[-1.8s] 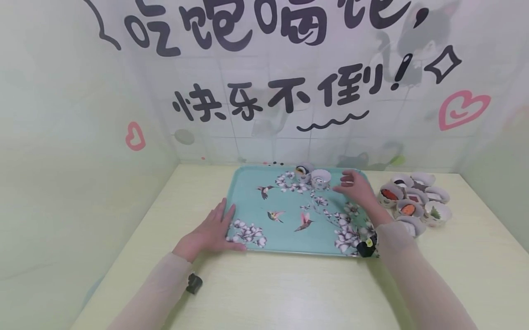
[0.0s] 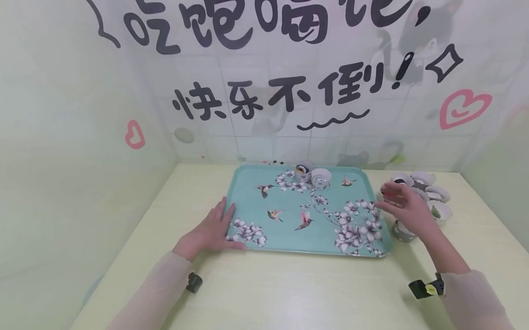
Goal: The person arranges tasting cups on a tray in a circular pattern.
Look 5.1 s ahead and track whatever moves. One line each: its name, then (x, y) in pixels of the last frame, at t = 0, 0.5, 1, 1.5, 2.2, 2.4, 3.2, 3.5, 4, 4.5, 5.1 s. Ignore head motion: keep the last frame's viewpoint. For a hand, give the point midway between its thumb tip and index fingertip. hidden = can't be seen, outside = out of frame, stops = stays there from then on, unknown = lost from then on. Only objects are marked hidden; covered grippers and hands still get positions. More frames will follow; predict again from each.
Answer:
right hand: (372, 194) (392, 202) (408, 210) (413, 219) (408, 227) (405, 226) (401, 225) (401, 225) (400, 227) (401, 226) (398, 222)

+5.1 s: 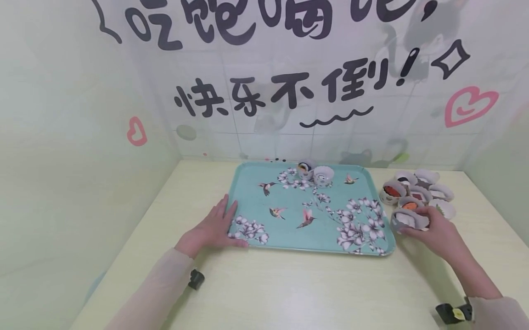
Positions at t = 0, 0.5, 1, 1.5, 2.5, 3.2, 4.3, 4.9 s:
gray cup with white sushi: (408, 222) (399, 215) (384, 207) (368, 201) (345, 190) (336, 189) stops
right hand: (401, 221) (388, 214) (373, 205) (359, 200) (338, 188) (330, 188) (328, 186) (339, 183)

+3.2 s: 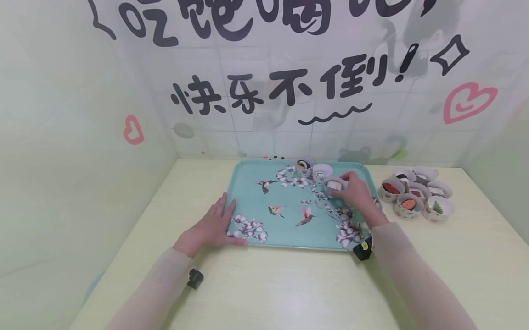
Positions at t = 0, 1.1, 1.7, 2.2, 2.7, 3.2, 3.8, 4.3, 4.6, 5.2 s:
right hand: (329, 185) (327, 184) (338, 181) (353, 182) (381, 184) (402, 188) (431, 191) (446, 195) (445, 201) (436, 205)

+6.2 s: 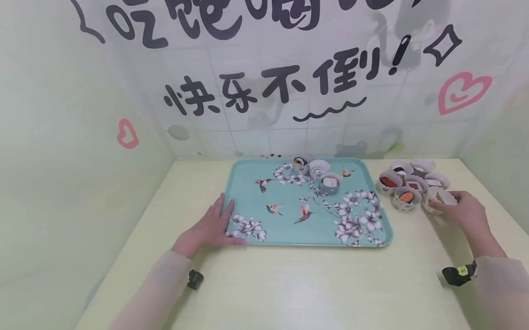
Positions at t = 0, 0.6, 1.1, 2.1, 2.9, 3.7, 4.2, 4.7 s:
white cup with green leaf item: (440, 200) (442, 199) (437, 196) (401, 197) (364, 194) (338, 195) (332, 196) (328, 197)
right hand: (435, 197) (436, 197) (430, 195) (392, 195) (353, 192) (329, 191) (324, 193) (322, 194)

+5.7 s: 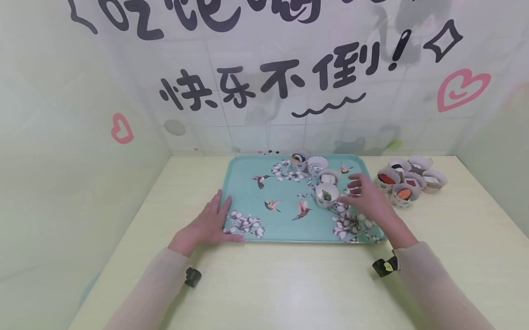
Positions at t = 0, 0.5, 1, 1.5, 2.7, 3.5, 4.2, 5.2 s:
cup with orange salmon sushi: (403, 195) (403, 195) (403, 195) (403, 195) (404, 195) (406, 197) (410, 198) (394, 200)
right hand: (336, 187) (356, 185) (385, 184) (402, 187) (398, 191) (399, 195) (402, 195) (383, 198)

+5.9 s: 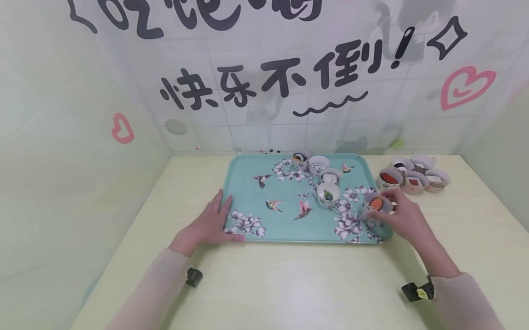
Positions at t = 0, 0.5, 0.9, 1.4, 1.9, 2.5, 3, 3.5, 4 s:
cup with orange salmon sushi: (377, 205) (357, 206) (342, 209) (328, 212) (318, 214) (313, 207) stops
right hand: (366, 203) (347, 205) (333, 206) (318, 210) (309, 213) (314, 207) (327, 203) (342, 201) (360, 201)

